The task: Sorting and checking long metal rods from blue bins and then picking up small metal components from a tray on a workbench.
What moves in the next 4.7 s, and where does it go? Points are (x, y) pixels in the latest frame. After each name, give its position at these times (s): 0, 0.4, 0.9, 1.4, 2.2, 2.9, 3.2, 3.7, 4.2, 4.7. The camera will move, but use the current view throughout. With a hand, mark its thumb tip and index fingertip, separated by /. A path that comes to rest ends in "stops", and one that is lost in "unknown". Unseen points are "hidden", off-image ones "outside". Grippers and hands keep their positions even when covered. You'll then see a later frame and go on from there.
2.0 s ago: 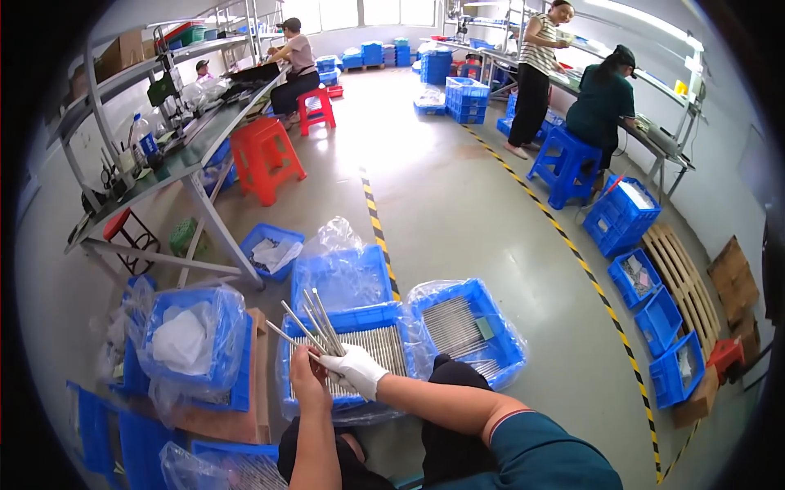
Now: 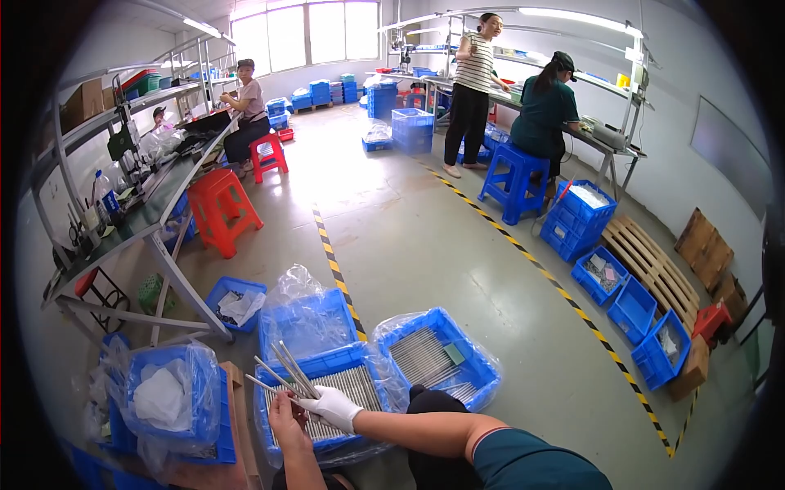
bundle of long metal rods: (296, 372) (295, 372) (294, 370) (306, 350) (303, 439) (369, 298) (367, 307) (347, 305) (456, 339) (458, 381)
single long metal rod: (272, 390) (271, 389) (266, 387) (325, 424) (301, 399) (288, 383) (311, 387) (309, 399) (311, 403) (312, 405)
left hand: (278, 392)/(289, 394) (278, 393)/(290, 395) (279, 398)/(292, 397) (314, 396)/(325, 408) (277, 393)/(290, 398) (286, 352)/(292, 364) (325, 384)/(323, 393) (327, 410)/(319, 417) (320, 412)/(314, 420) (327, 411)/(322, 418)
right hand: (295, 397)/(296, 401) (295, 399)/(297, 401) (291, 395)/(291, 400) (298, 373)/(302, 374) (311, 422)/(304, 416) (355, 330)/(361, 331) (354, 339)/(361, 341) (348, 332)/(355, 336) (446, 345)/(450, 354) (446, 391)/(450, 399)

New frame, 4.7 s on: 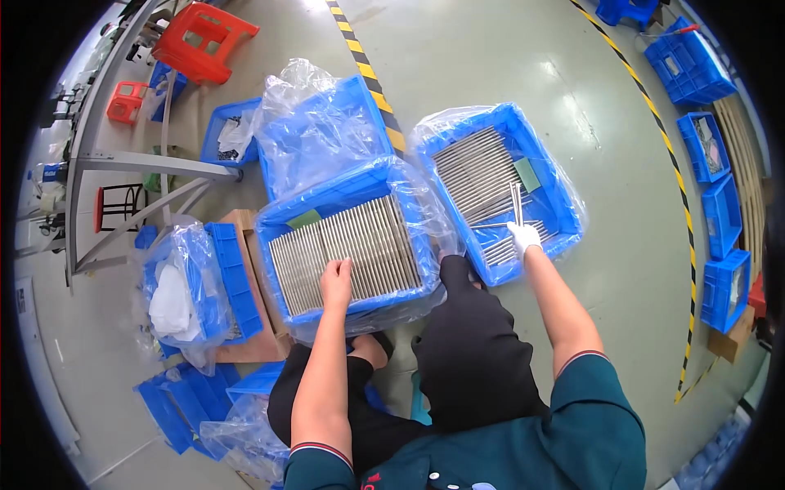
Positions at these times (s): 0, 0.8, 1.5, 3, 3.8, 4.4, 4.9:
bundle of long metal rods: (518, 212) (502, 222) (460, 279) hidden hidden hidden hidden
left hand: (341, 262)/(337, 268) (349, 270)/(345, 266) (354, 258)/(351, 253) (249, 411)/(254, 404) (733, 375)/(724, 362) unknown
right hand: (500, 222)/(503, 234) (503, 218)/(504, 222) (528, 307)/(526, 296) outside/(565, 488) (725, 338)/(720, 337) unknown

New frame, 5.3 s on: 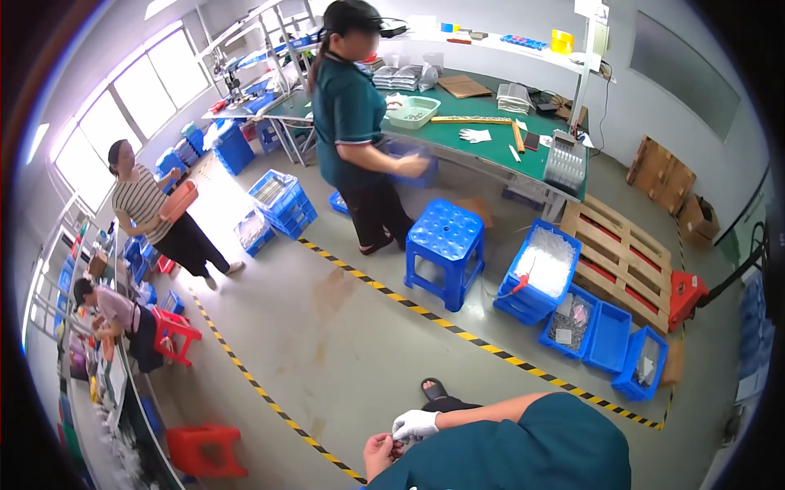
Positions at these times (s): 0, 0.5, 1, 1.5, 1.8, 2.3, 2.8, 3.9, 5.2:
small dark metal piece: (397, 443) (373, 407) (345, 406) (338, 406) (341, 401) (356, 355) hidden (443, 77) hidden
left hand: (388, 437)/(389, 435) (365, 404)/(363, 402) (339, 401)/(339, 399) (333, 398)/(336, 398) (337, 394)/(340, 393) (339, 360)/(341, 361) (344, 337)/(346, 339) (314, 222)/(315, 223) (374, 112)/(374, 106)
right hand: (395, 438)/(397, 439) (370, 398)/(373, 401) (342, 399)/(345, 401) (335, 400)/(337, 401) (339, 396)/(342, 397) (354, 352)/(358, 356) (411, 236)/(411, 239) (442, 76)/(442, 79) (461, 44)/(457, 47)

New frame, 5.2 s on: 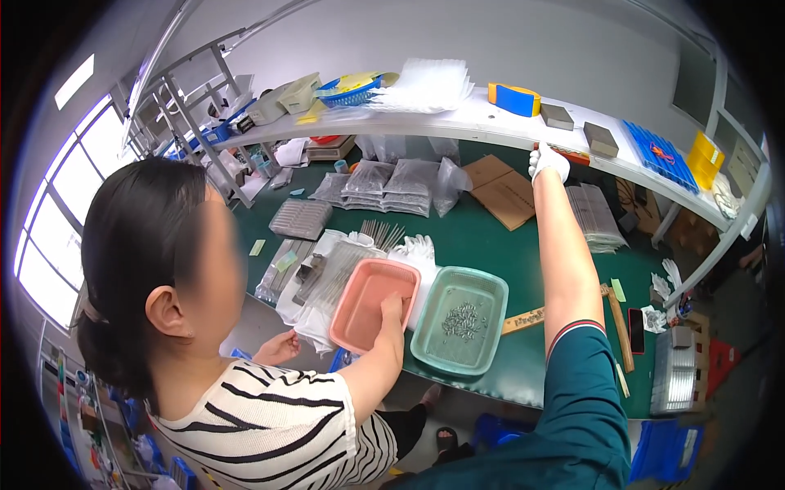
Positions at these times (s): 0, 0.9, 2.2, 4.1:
left hand: (377, 302)/(375, 298) outside outside (298, 421)/(299, 422)
right hand: (537, 138)/(532, 148) (551, 251)/(546, 265) outside outside

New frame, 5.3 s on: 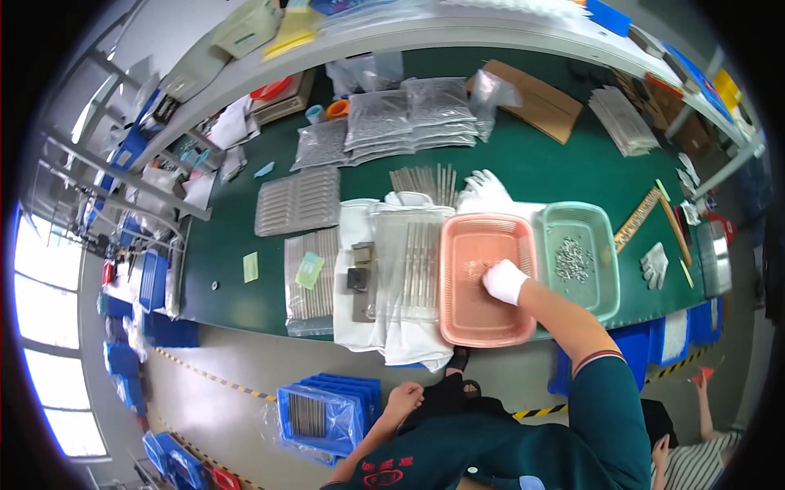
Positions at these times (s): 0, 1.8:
small metal component: (487, 266) (569, 283)
left hand: (421, 390)/(421, 390) (575, 278)/(577, 278)
right hand: (492, 282)/(494, 284) (603, 328)/(600, 326)

